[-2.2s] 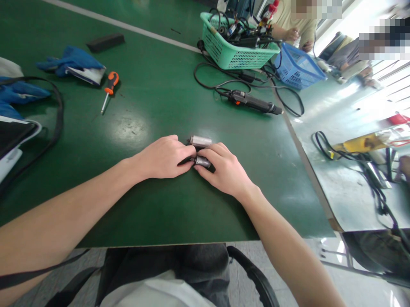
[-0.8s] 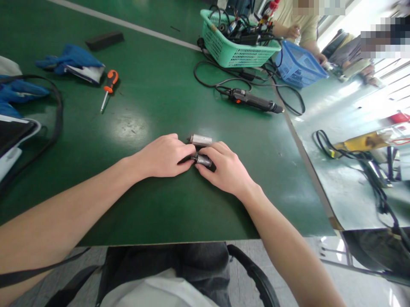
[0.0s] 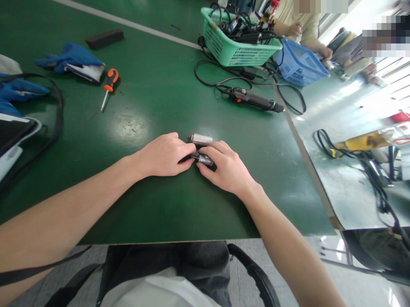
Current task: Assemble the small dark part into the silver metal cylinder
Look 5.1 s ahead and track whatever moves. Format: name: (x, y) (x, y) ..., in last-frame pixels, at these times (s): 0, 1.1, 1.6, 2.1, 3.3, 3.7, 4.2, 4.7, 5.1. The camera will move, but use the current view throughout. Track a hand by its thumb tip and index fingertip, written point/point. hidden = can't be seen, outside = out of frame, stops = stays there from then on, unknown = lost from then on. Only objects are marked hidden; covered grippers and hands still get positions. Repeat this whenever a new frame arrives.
short silver cylinder with dark ends: (206, 160) (206, 160) (207, 162) (203, 166) (266, 138) stops
long silver metal cylinder: (201, 139) (201, 139) (201, 139) (201, 139) (201, 139) (200, 141) (206, 151) (203, 154) (203, 153)
left hand: (193, 159)/(188, 159) (193, 158)/(190, 158) (195, 161)/(191, 161) (198, 165)/(184, 161) (197, 159)/(186, 160) (193, 156)/(187, 158) (190, 154)/(191, 149) (190, 153)/(187, 153) (190, 153)/(187, 153)
right hand: (201, 163)/(197, 157) (203, 163)/(198, 157) (204, 165)/(198, 160) (204, 167)/(194, 163) (254, 132)/(257, 121) (197, 146)/(191, 136) (203, 157)/(197, 149) (198, 159)/(194, 151) (198, 158)/(193, 151)

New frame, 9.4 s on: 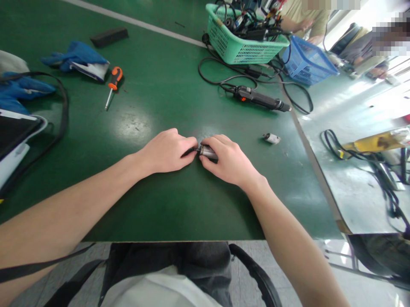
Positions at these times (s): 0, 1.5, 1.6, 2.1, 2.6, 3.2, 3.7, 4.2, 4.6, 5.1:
short silver cylinder with dark ends: (272, 138) (269, 140) (266, 141) (193, 145) (201, 142) (206, 150) (205, 161) (205, 160) stops
long silver metal cylinder: (208, 152) (267, 132) (264, 134) (195, 135) (202, 132) (207, 136) stops
left hand: (195, 152)/(191, 153) (192, 150)/(188, 153) (191, 150)/(188, 153) (188, 144)/(186, 146) (188, 144)/(186, 144) (192, 147)/(192, 144) (191, 147)/(192, 144) (193, 153)/(192, 152) (195, 159)/(192, 158) (195, 158)/(190, 159)
right hand: (204, 157)/(200, 150) (270, 130)/(265, 123) (269, 132)/(263, 125) (202, 132)/(194, 126) (207, 147)/(202, 136) (205, 154)/(201, 149) (205, 166)/(200, 162) (204, 165)/(198, 159) stops

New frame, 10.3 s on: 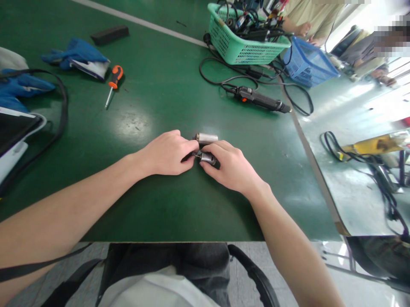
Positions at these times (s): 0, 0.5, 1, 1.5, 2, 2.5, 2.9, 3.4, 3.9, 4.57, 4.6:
short silver cylinder with dark ends: (208, 158) (208, 158) (208, 158) (208, 160) (253, 143) (275, 137) stops
long silver metal cylinder: (207, 138) (207, 138) (207, 138) (207, 138) (207, 138) (207, 138) (207, 138) (208, 154) stops
left hand: (193, 156)/(190, 157) (192, 156)/(190, 157) (193, 157)/(189, 159) (198, 161)/(190, 159) (200, 163)/(193, 156) (196, 155)/(191, 156) (195, 154)/(191, 156) (194, 155)/(195, 149) (194, 154)/(194, 149) (193, 154)/(190, 153) (194, 154)/(190, 153)
right hand: (205, 163)/(201, 157) (205, 163)/(202, 157) (205, 162)/(201, 157) (206, 165)/(197, 157) (251, 146)/(245, 143) (272, 139)/(266, 130) (238, 136)/(236, 120) (205, 159)/(198, 150) (201, 160)/(199, 152) stops

